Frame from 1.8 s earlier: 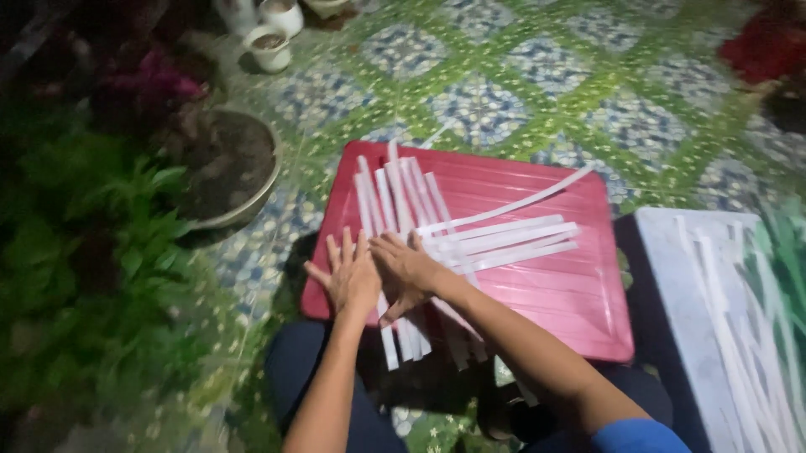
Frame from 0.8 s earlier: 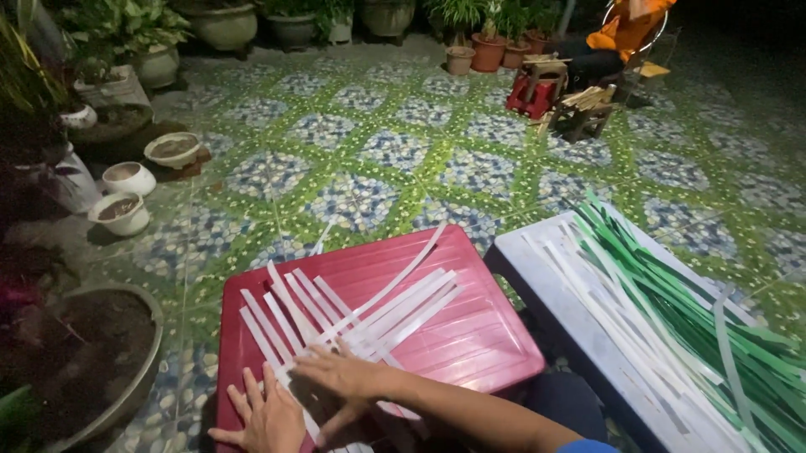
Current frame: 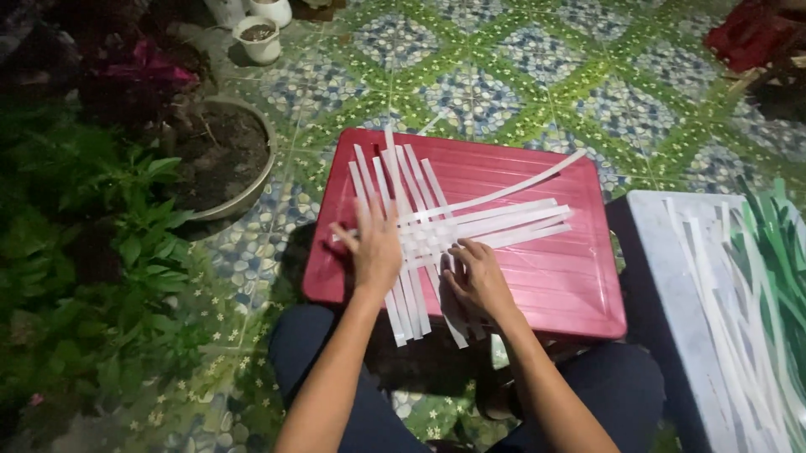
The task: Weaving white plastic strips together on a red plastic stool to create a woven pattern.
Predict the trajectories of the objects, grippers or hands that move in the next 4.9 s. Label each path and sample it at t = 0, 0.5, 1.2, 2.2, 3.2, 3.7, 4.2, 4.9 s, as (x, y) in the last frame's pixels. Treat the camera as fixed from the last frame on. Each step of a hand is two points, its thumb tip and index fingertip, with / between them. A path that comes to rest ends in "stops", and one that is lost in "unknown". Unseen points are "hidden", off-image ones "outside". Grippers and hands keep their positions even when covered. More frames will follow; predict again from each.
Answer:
left hand: (387, 237)/(391, 203) (419, 241)/(412, 215) (420, 242)/(411, 216) (419, 243)/(412, 219) (421, 244)/(401, 219) (420, 243)/(400, 222) (415, 242)/(398, 223) (410, 239)/(399, 222)
right hand: (447, 277)/(449, 252) (444, 286)/(433, 274) (444, 282)/(445, 266) (433, 246)/(434, 206) (435, 243)/(432, 212) (434, 245)/(432, 214) (460, 267)/(456, 223) (452, 267)/(434, 229)

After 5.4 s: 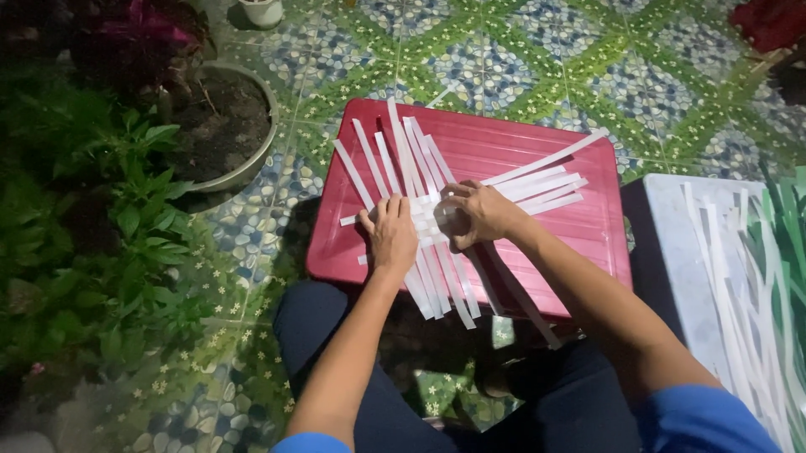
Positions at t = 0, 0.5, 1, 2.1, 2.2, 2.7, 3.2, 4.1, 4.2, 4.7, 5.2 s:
straight white plastic strip: (384, 230) (384, 230) (381, 229) (378, 248) stops
left hand: (407, 218)/(407, 203) (407, 217)/(406, 203) (408, 215)/(405, 193) (423, 215)/(403, 187) (422, 216)/(402, 186) (421, 216)/(401, 188) (407, 211)/(362, 196) (363, 232)/(364, 205) (362, 233)/(364, 207) (361, 238)/(357, 208) (356, 236)/(347, 210)
right hand: (457, 245)/(441, 207) (457, 245)/(442, 202) (415, 317)/(420, 308) (397, 327)/(395, 341) (397, 319)/(393, 338) (412, 328)/(407, 334) (418, 330)/(413, 334) (391, 254)/(398, 245) (382, 246)/(394, 232) (373, 242)/(395, 225) (388, 231)/(390, 218)

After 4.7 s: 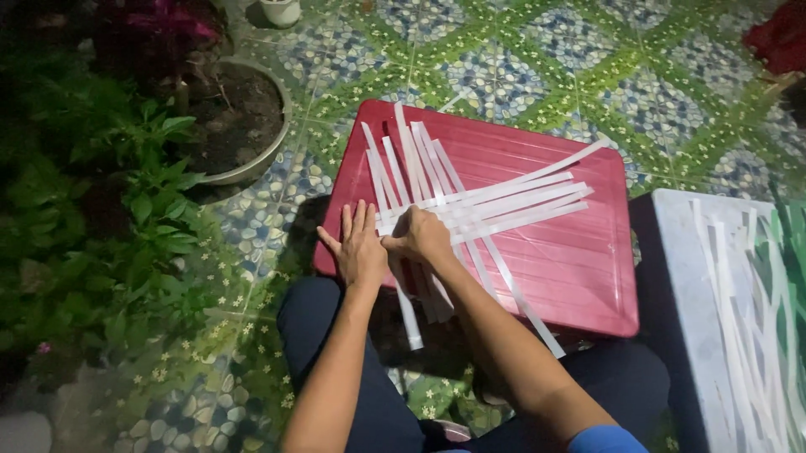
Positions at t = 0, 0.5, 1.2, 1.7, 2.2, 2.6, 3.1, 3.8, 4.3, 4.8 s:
left hand: (373, 238)/(371, 208) (368, 235)/(360, 209) (357, 226)/(348, 222) (358, 206)/(349, 211) (361, 167)/(349, 185) (340, 140)/(353, 161) (356, 145)/(354, 155) (366, 155)/(366, 151) (361, 160)/(356, 147) (367, 167)/(364, 153)
right hand: (385, 242)/(407, 226) (400, 231)/(403, 219) (388, 242)/(389, 217) (390, 244)/(384, 214) (413, 233)/(381, 208) (409, 231)/(380, 215) stops

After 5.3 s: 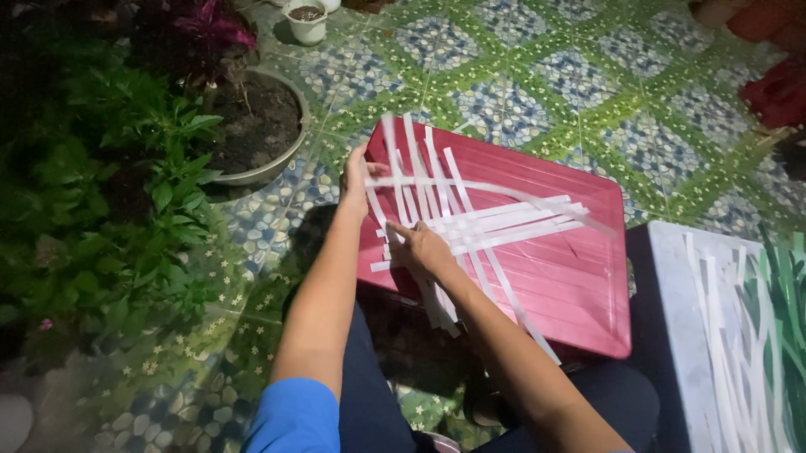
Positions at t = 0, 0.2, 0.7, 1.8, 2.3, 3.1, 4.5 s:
long curved white plastic strip: (494, 189) (476, 168) (478, 165) (475, 157) (487, 182) (496, 204) (506, 206)
straight white plastic strip: (392, 248) (392, 248) (406, 256) stops
left hand: (366, 142)/(390, 165) (351, 149)/(378, 168) (381, 164)/(375, 179) (398, 220)/(393, 202) (393, 225)/(393, 208) (394, 222)/(394, 222) (399, 222)/(396, 225)
right hand: (407, 241)/(389, 222) (404, 243)/(390, 221) (416, 239)/(398, 208) (423, 237)/(416, 186) (419, 243)/(424, 187) (425, 231)/(427, 214) (432, 222)/(433, 220)

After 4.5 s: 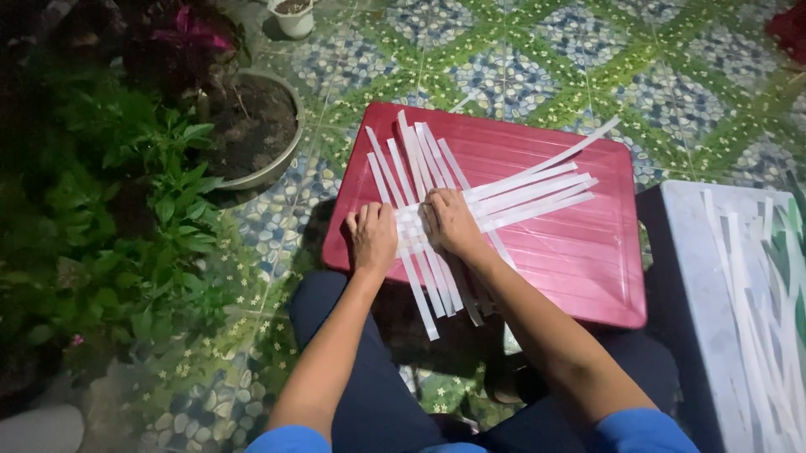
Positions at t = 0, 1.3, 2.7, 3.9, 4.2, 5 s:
left hand: (390, 213)/(388, 215) (384, 244)/(378, 203) (384, 232)/(379, 201) (389, 226)/(387, 198) stops
right hand: (425, 209)/(426, 206) (404, 214)/(405, 207) (398, 212)/(410, 206) (413, 275)/(413, 243) (427, 293)/(412, 273) (427, 239)/(423, 238)

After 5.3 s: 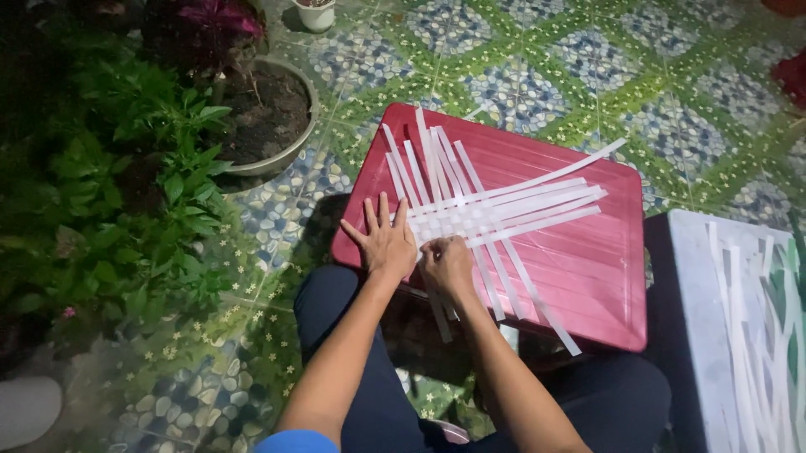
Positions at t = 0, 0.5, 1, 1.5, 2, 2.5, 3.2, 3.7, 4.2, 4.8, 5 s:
right hand: (425, 252)/(426, 251) (421, 253)/(434, 249) (411, 243)/(432, 228) (402, 247)/(435, 219) (395, 247)/(432, 218) (397, 247)/(434, 216) (410, 212)/(433, 209) (426, 201)/(429, 206) (399, 250)/(435, 214) (407, 246)/(429, 216) (409, 234)/(432, 213)

